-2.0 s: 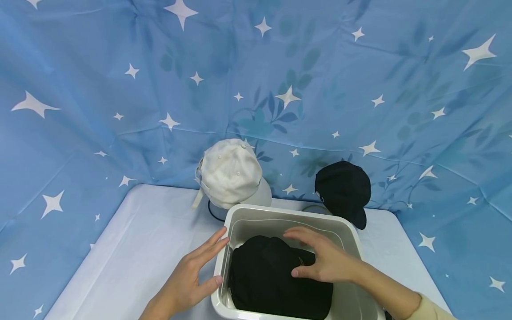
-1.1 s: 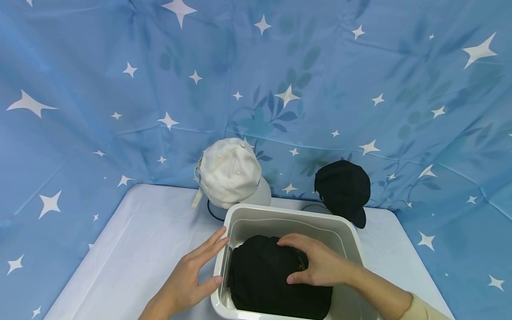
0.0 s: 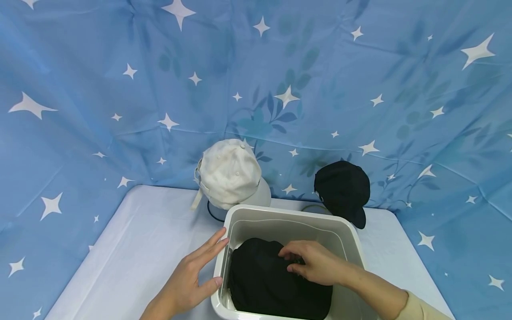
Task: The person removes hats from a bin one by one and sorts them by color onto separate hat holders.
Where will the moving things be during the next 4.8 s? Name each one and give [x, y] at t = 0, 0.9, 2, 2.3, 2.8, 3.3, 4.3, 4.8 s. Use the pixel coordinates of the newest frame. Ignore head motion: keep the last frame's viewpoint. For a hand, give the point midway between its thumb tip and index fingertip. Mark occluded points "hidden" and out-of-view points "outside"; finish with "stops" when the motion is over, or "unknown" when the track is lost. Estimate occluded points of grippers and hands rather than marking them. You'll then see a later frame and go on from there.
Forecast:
black cap with gold emblem: [276, 276] [277, 275] [280, 269] [282, 268] [287, 265] [291, 261] [301, 249] [309, 237]
right hand: [287, 265] [292, 260] [299, 253] [301, 251] [308, 247] [313, 244] [329, 228] [341, 219]

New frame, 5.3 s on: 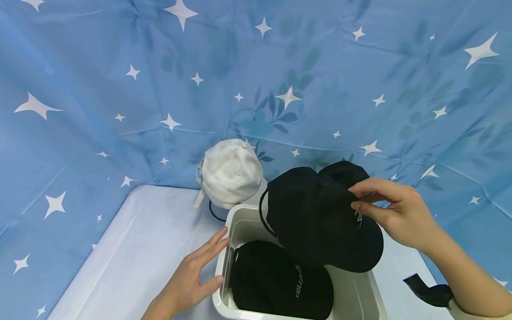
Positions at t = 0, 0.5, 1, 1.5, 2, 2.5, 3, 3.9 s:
black cap with gold emblem: [321, 219] [345, 196] [361, 182] [369, 176] [370, 173] [365, 178] [360, 183] [351, 188]
right hand: [359, 204] [386, 181] [402, 166] [408, 157] [409, 157] [399, 163] [391, 169] [381, 176]

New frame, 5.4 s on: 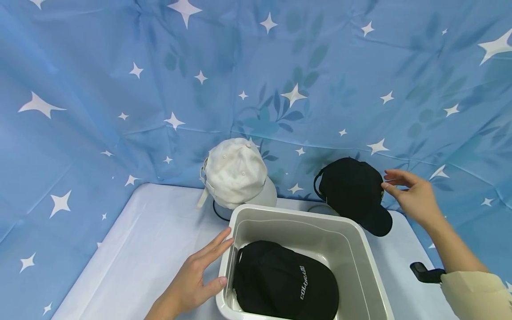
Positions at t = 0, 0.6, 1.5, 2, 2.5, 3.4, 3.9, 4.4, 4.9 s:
right hand: [390, 178] [390, 181] [371, 200] [351, 215] [329, 231] [298, 245] [288, 253] [286, 269] [288, 273]

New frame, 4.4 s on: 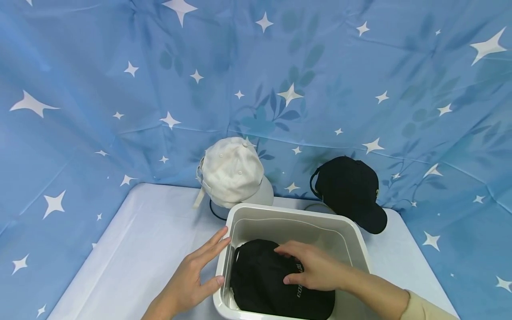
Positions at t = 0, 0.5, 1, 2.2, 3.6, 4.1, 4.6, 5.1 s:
black cap with white lettering: [280, 279] [280, 279] [281, 279] [282, 276] [293, 266] [297, 262] [301, 256] [310, 242]
right hand: [283, 267] [284, 271] [288, 274] [293, 257] [317, 246] [322, 242] [330, 235] [344, 227]

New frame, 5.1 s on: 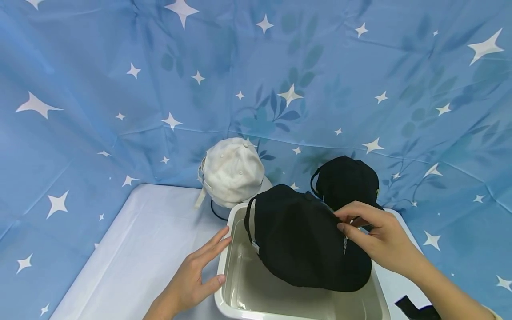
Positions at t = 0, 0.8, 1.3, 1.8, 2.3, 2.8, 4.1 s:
black cap with white lettering: [310, 240] [334, 213] [353, 198] [364, 190] [372, 183] [370, 183] [361, 188]
right hand: [344, 226] [379, 201] [398, 186] [408, 176] [413, 168] [408, 169] [396, 175]

